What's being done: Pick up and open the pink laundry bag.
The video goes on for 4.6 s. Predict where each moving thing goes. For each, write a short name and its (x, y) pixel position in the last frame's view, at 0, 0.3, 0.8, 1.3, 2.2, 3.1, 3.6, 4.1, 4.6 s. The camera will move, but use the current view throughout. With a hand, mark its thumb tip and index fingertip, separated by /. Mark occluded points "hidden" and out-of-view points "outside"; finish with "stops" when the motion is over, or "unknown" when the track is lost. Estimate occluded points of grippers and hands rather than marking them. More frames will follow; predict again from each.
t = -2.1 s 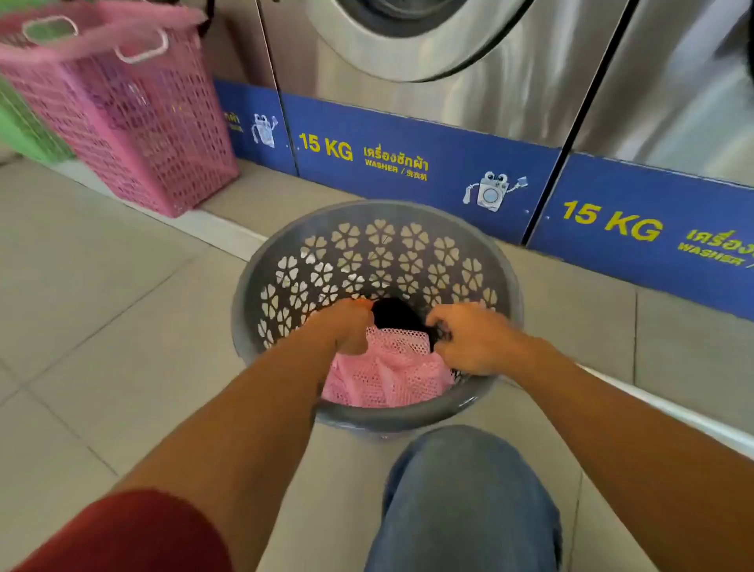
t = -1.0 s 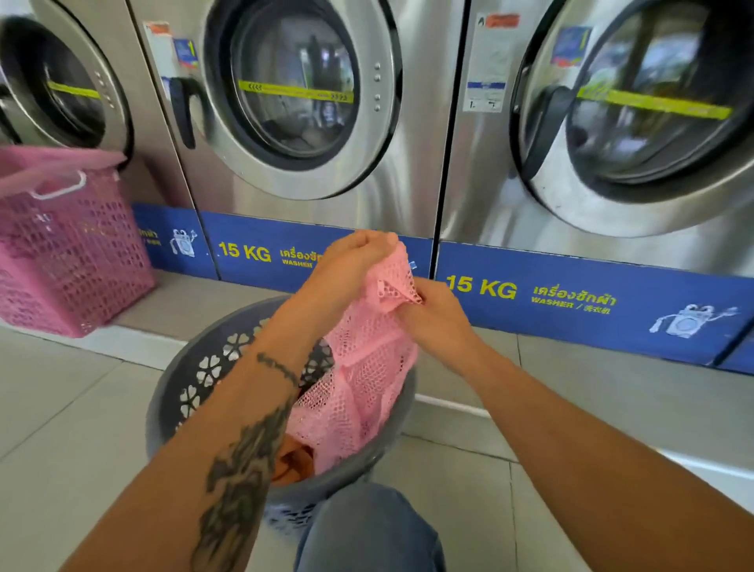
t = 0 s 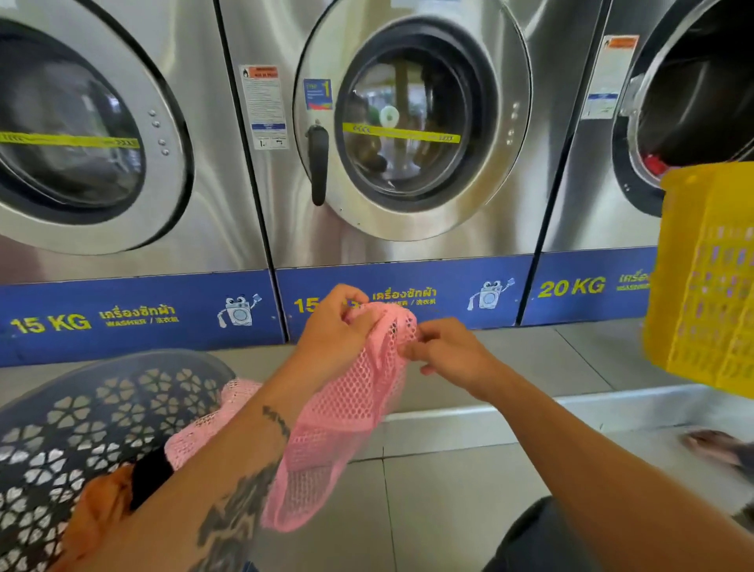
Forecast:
pink mesh laundry bag: (330, 413) (342, 447) (342, 444) (364, 451) (467, 463) (330, 482) (357, 507) (354, 493) (318, 477)
left hand: (377, 309)/(373, 306) (394, 359)/(394, 351) (369, 440)/(364, 407) (376, 369)/(388, 372) (404, 367)/(401, 385) (345, 382)/(327, 379) (366, 421)/(355, 415) (312, 384)/(324, 388) (294, 381)/(301, 390)
right hand: (400, 351)/(409, 360) (426, 373)/(428, 337) (435, 353)/(438, 359) (436, 388)/(437, 329) (495, 371)/(503, 387) (392, 394)/(385, 387) (362, 387)/(379, 405) (370, 391)/(359, 393) (336, 379)/(303, 373)

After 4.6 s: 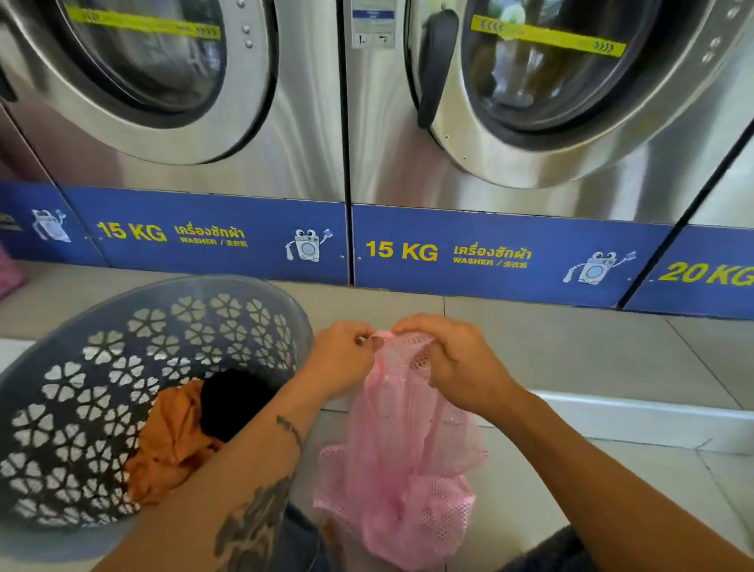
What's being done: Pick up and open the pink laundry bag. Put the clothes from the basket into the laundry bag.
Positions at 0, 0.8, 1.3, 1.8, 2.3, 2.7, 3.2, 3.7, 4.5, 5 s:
pink mesh laundry bag: (401, 454) (400, 464) (389, 445) (406, 453) (417, 469) (428, 470) (413, 477) (369, 452) (391, 466) (432, 483)
orange garment: (168, 442) (168, 442) (168, 434) (168, 428) (221, 387) (270, 383) (214, 426) (223, 456) (224, 402) (318, 399)
left hand: (377, 338)/(384, 349) (247, 324)/(258, 317) unknown
right hand: (437, 350)/(394, 334) (426, 355)/(409, 356) (416, 361)/(400, 354) (427, 349)/(415, 338) (442, 360)/(428, 348) (454, 361)/(440, 349) (435, 371)/(419, 358) (394, 381)/(374, 363) (408, 369)/(393, 355) (445, 378)/(427, 356)

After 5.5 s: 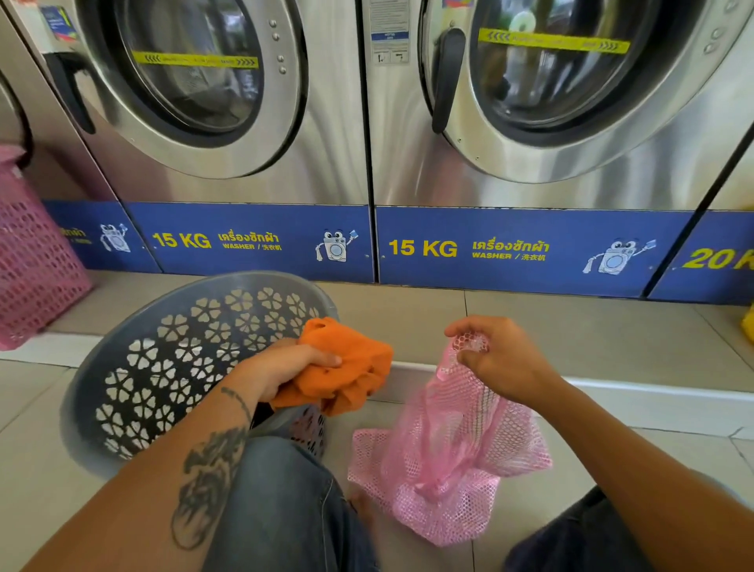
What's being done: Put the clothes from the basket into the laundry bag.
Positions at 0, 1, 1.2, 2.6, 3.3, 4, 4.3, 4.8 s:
pink mesh laundry bag: (454, 446) (479, 418) (474, 409) (422, 408) (337, 382) (341, 375) (357, 377) (383, 410)
orange garment: (339, 368) (443, 409) (435, 408) (384, 428) (325, 406) (329, 418) (326, 399) (352, 425)
black garment: (243, 403) (243, 403) (243, 403) (243, 403) (243, 403) (268, 421) (250, 391) (301, 381)
left hand: (345, 368)/(324, 356) (438, 392)/(438, 367) (435, 400)/(438, 370) (378, 399)/(375, 397) (226, 389)/(225, 374) (274, 389)/(275, 375) (246, 342)/(256, 334) (302, 344)/(296, 325)
right hand: (465, 355)/(445, 335) (410, 317)/(368, 290) (408, 310)/(369, 284) (441, 296)/(403, 263) (319, 292)/(281, 267) (336, 310)/(308, 288) (360, 305)/(331, 280) (380, 302)/(349, 268)

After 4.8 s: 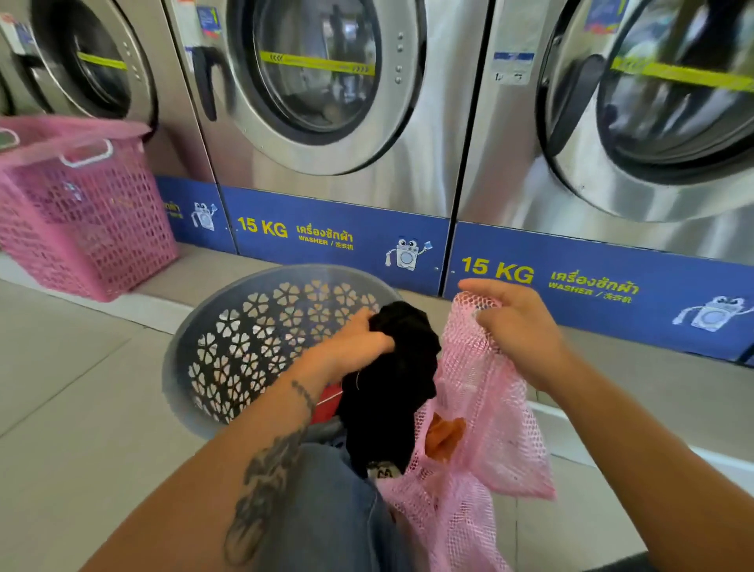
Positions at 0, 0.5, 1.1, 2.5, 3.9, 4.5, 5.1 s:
pink mesh laundry bag: (477, 430) (496, 451) (560, 440) (528, 435) (539, 453) (558, 446) (554, 450)
orange garment: (443, 439) (465, 451) hidden hidden hidden hidden hidden
black garment: (389, 383) (400, 396) (469, 398) (420, 372) (470, 416) (503, 433) (482, 467)
left hand: (395, 348)/(385, 327) (419, 384)/(407, 343) (503, 398)/(503, 350) (508, 366)/(448, 363) (448, 372)/(444, 350) (517, 453)/(496, 420) (466, 451)/(464, 462)
right hand: (486, 320)/(458, 281) (511, 330)/(487, 291) (551, 308)/(512, 257) (541, 337)/(517, 296) (575, 334)/(550, 289) (612, 331)/(579, 285) (616, 337)/(590, 287)

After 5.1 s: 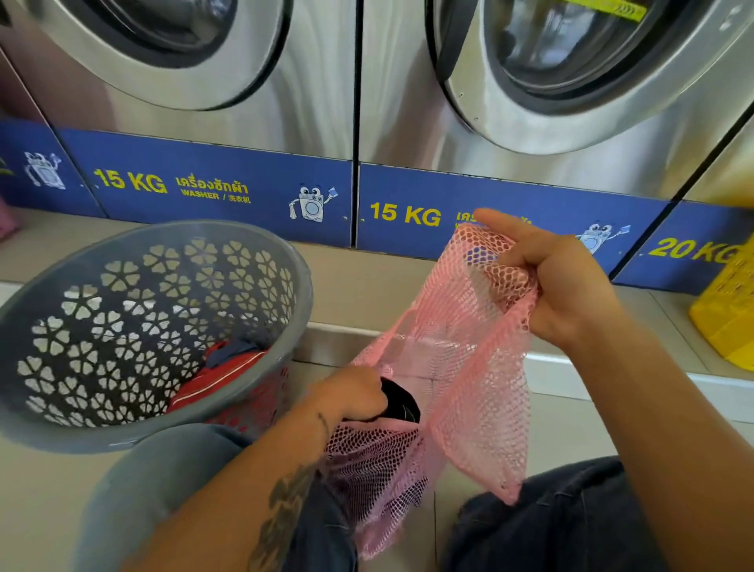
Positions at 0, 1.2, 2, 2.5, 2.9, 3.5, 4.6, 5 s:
pink mesh laundry bag: (442, 389) (307, 301) (313, 319) (350, 342) (377, 388) (403, 397) (417, 410) (441, 389)
orange garment: hidden hidden hidden (335, 352) (359, 387) (382, 397) hidden hidden
black garment: (389, 413) (276, 344) (284, 347) (317, 375) (341, 411) (365, 423) (356, 468) (376, 487)
red garment with white trim: (218, 380) (218, 380) (227, 365) (190, 294) (233, 363) (286, 356) (303, 341) (323, 334)
left hand: (373, 400)/(373, 411) (230, 375)/(221, 343) (231, 352)/(245, 339) (205, 257)/(217, 267) (290, 334)/(286, 342) (299, 337)/(299, 304) (377, 344)/(387, 292) (430, 374)/(427, 344)
right hand: (495, 270)/(471, 220) (294, 236)/(257, 198) (299, 243)/(265, 212) (349, 228)/(307, 190) (406, 247)/(366, 201) (439, 251)/(402, 204) (439, 245)/(407, 195) (449, 243)/(415, 194)

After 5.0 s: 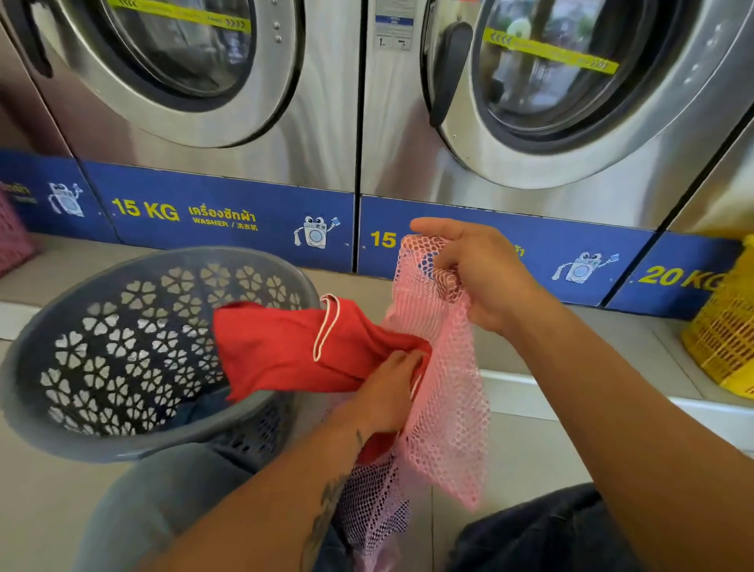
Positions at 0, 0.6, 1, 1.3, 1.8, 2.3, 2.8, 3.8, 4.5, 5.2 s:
pink mesh laundry bag: (434, 407) (397, 420) (397, 426) (414, 432) (434, 413) (407, 428) (336, 387) (313, 354) (348, 376) (413, 449)
black garment: (371, 501) (356, 478) (359, 483) (365, 492) (375, 484) (349, 479) (290, 455) (262, 397) (283, 418) (369, 512)
red garment with white trim: (324, 354) (330, 363) (328, 364) (381, 362) (408, 391) (398, 433) (298, 394) (277, 364) (308, 389) (385, 447)
dark blue garment: (198, 409) (198, 409) (198, 409) (198, 409) (198, 409) (198, 409) (198, 409) (232, 441) (229, 370) (373, 355)
left hand: (426, 395)/(424, 365) (325, 323)/(323, 292) (304, 360)/(303, 321) (372, 370)/(393, 348) (432, 427)/(443, 420) (341, 359)/(357, 356) (212, 330)/(232, 329) (240, 417)/(242, 412) (251, 340)/(251, 329) (363, 328)/(369, 321)
right hand: (441, 271)/(410, 227) (421, 277)/(395, 238) (429, 282)/(401, 242) (443, 282)/(414, 242) (460, 286)/(432, 246) (427, 303)/(398, 268) (319, 259)/(284, 226) (284, 296)/(256, 269) (336, 281)/(301, 247) (445, 277)/(415, 234)

